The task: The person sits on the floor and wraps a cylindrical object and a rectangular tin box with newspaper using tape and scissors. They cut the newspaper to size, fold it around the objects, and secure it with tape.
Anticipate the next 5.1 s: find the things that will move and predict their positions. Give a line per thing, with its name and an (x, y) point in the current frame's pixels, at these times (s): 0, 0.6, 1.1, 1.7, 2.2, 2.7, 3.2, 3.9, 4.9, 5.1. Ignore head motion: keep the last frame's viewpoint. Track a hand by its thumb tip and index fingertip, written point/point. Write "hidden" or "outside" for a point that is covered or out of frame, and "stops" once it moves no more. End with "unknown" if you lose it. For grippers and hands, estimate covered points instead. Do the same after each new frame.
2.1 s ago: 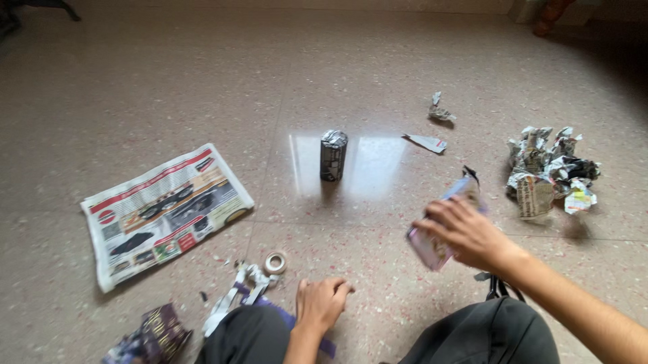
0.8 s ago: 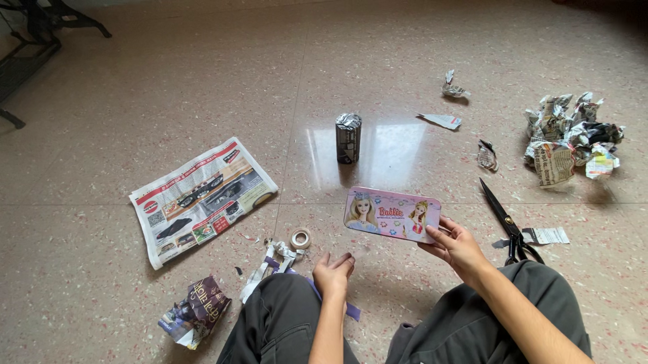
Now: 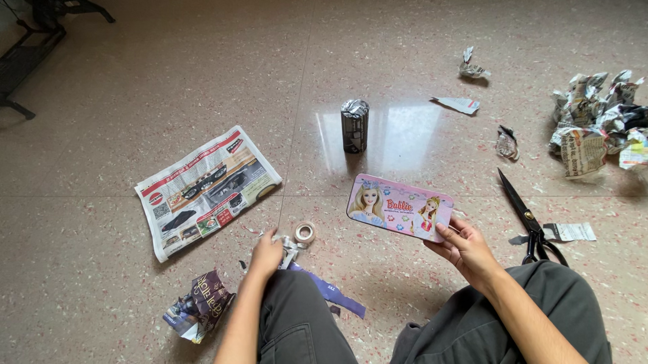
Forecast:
pink Barbie tin box: (400, 207) (402, 206) (401, 203) (408, 195) (418, 192) (443, 192) (464, 191) hidden (494, 221) (477, 218)
folded newspaper: (208, 192) (208, 192) (208, 192) (208, 192) (205, 187) (293, 211) (352, 222) (441, 190) (418, 194) (413, 196)
newspaper sheet with maroon jewellery ad: hidden hidden hidden hidden hidden hidden hidden (322, 252) (322, 225) (311, 226)
roll of tape: (305, 234) (296, 233) (235, 270) (235, 267) stops
crumpled white paper strip: (287, 251) (250, 279) (216, 291) (217, 287) stops
purple paper strip: (332, 293) (332, 293) (329, 286) (301, 284) (281, 282) stops
left hand: (279, 237)/(281, 226) (307, 265)/(317, 232) (266, 282)/(280, 260) (245, 270)/(242, 267) (290, 185)/(280, 174) (367, 248)/(332, 220) (364, 251)/(364, 249) (344, 303)/(339, 300) (408, 269)/(410, 231) (389, 259)/(396, 238)
right hand: (441, 225)/(432, 214) (444, 225)/(435, 215) (442, 222)/(433, 212) (445, 218)/(437, 212) (453, 215)/(445, 212) (469, 219)/(463, 215) (473, 218)/(472, 212) (488, 229)/(488, 217) (458, 255)/(462, 242) (455, 233)/(475, 213)

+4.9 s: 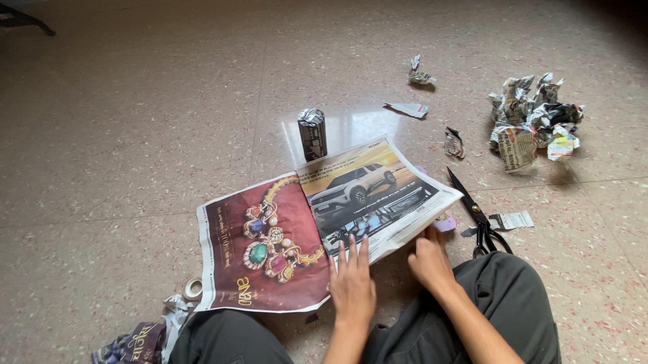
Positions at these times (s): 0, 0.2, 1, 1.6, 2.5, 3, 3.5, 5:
pink Barbie tin box: (444, 221) (426, 220) (339, 215) (301, 236) stops
folded newspaper: (364, 202) (363, 204) (384, 197) (381, 192) (381, 192) (385, 195) (385, 186) (386, 197)
newspaper sheet with maroon jewellery ad: (263, 245) (256, 246) (285, 251) (285, 252) (285, 252) (286, 246) (289, 236) (289, 242)
black scissors: (477, 212) (477, 212) (477, 212) (477, 212) (488, 214) (529, 265) (433, 312) (375, 311)
left hand: (362, 278)/(360, 240) (344, 270)/(350, 248) (398, 286)/(394, 257) (358, 305)/(352, 277) (383, 274)/(392, 253) (372, 230)/(348, 216) (362, 264)/(377, 275) (363, 274)/(369, 274)
right hand: (413, 257)/(417, 244) (411, 235)/(428, 214) (344, 253)/(355, 221) (367, 232)/(369, 228) (508, 236)/(508, 244) (524, 285)/(509, 322) (428, 311)/(432, 349) (398, 316)/(415, 351)

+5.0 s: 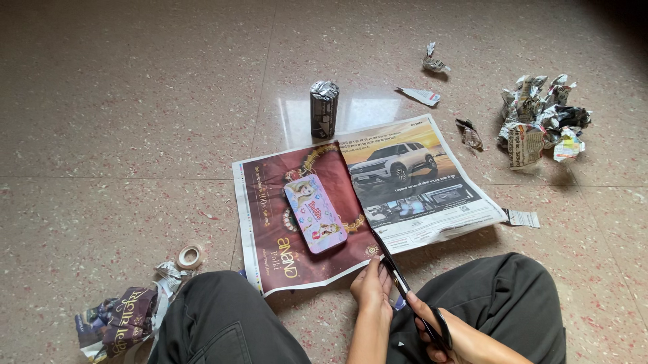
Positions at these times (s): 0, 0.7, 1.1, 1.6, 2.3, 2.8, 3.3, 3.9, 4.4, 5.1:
folded newspaper: (405, 184) (410, 184) (412, 186) (414, 185) (413, 183) (414, 181) (415, 180) (416, 182) (417, 185) (431, 188)
newspaper sheet with maroon jewellery ad: (302, 219) (307, 218) (308, 218) (307, 217) (306, 219) (308, 221) (307, 219) (309, 222) (308, 225) (315, 235)
black scissors: (405, 290) (398, 284) (391, 268) (391, 256) (379, 228) (376, 221) (373, 211) (362, 197) (356, 187) (363, 177)
left hand: (375, 258)/(380, 259) (376, 259)/(382, 260) (376, 261)/(382, 262) (375, 261)/(382, 261) (373, 263)/(379, 265) (371, 265)/(378, 265) (372, 266)/(379, 266) (371, 268)/(379, 267) (372, 273)/(380, 273) (377, 292)/(385, 295)
right hand: (415, 300)/(430, 335) (402, 287)/(414, 321) (394, 272)/(407, 306) (393, 257)/(406, 288) (383, 234)/(400, 261) (383, 230)/(394, 264) (380, 225)/(392, 255) (367, 212)/(382, 240) (361, 203)/(376, 228) (360, 189)/(379, 210)

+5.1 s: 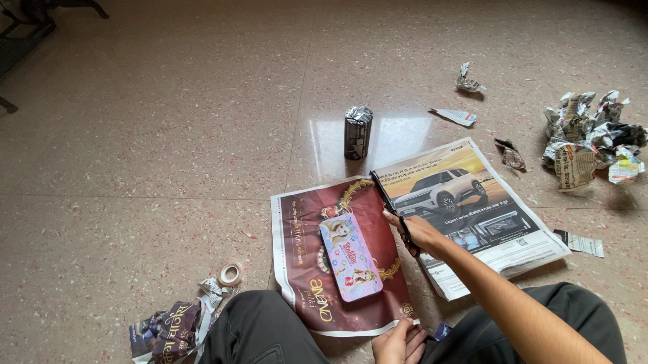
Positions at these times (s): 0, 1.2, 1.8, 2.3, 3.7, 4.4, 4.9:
pink Barbie tin box: (350, 256) (350, 256) (378, 249) (389, 246) (387, 261) (382, 278) (392, 263)
folded newspaper: (466, 212) (466, 212) (469, 201) (496, 175) (487, 181) stops
newspaper sheet with maroon jewellery ad: (340, 258) (346, 257) (354, 262) (367, 265) (374, 264) (371, 270) (371, 270)
black scissors: (393, 212) (479, 214) (510, 187) stops
left hand: (407, 320)/(415, 323) (427, 310)/(409, 284) (403, 312)/(376, 275) (375, 308)/(354, 259) (400, 335)/(389, 295) (346, 277)/(334, 272) (358, 281)/(352, 284)
right hand: (386, 212)/(408, 234) (484, 246)/(491, 228) (426, 252)/(428, 230) (449, 259)/(464, 236) (403, 285)/(392, 242) (420, 261)/(409, 265) (424, 249)/(424, 233)

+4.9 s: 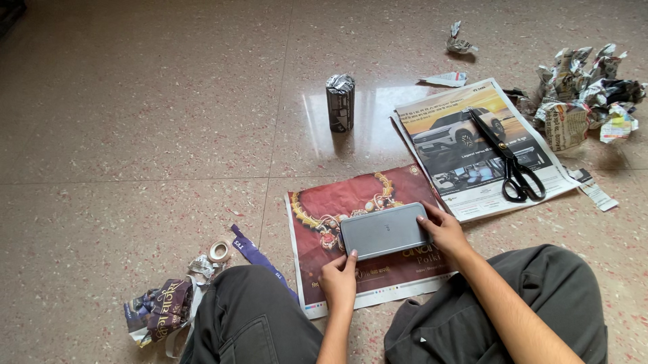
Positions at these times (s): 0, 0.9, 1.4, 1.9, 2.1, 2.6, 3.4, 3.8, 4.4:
pink Barbie tin box: (385, 232) (373, 232) (370, 236) (370, 235) (368, 233) (372, 231) (375, 234) (375, 234) hidden
newspaper sheet with maroon jewellery ad: (370, 239) (370, 239) (370, 239) (370, 239) (370, 239) (370, 239) (365, 238) (366, 253) (366, 255)
left hand: (353, 252)/(348, 256) (346, 253)/(335, 250) (348, 257)/(327, 239) (367, 256)/(379, 232) (367, 255)/(379, 231) (367, 252)/(383, 231) (372, 253)/(386, 233) (369, 258)/(386, 237) (361, 255)/(369, 232)
right hand: (419, 219)/(419, 204) (412, 226)/(412, 206) (409, 228)/(406, 209) (410, 229)/(406, 210) (410, 230)/(406, 209) (395, 199)/(391, 179) (372, 198)/(364, 164) (382, 210)/(379, 207) (403, 251)/(385, 239)

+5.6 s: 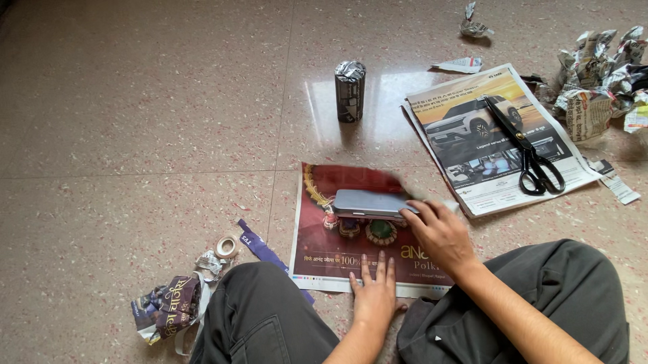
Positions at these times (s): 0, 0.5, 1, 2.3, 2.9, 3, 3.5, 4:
pink Barbie tin box: (377, 204) (378, 207) (592, 105) (443, 172) (391, 216) (391, 217) (384, 219) (381, 218)
newspaper sheet with maroon jewellery ad: (370, 233) (376, 231) (348, 204) (371, 215) (382, 227) stops
left hand: (405, 306)/(390, 259) (394, 291)/(408, 265) (312, 230)/(325, 225) (363, 265)/(348, 268) (412, 276)/(402, 268) (418, 275)/(404, 251) (408, 282)/(385, 253) (410, 288)/(386, 243)
right hand: (414, 229)/(405, 209) (406, 227)/(385, 184) (614, 149)/(538, 122) (463, 207)/(455, 179) (419, 243)/(394, 209) (420, 242)/(394, 209) (411, 243)/(391, 208) (410, 240)/(388, 206)

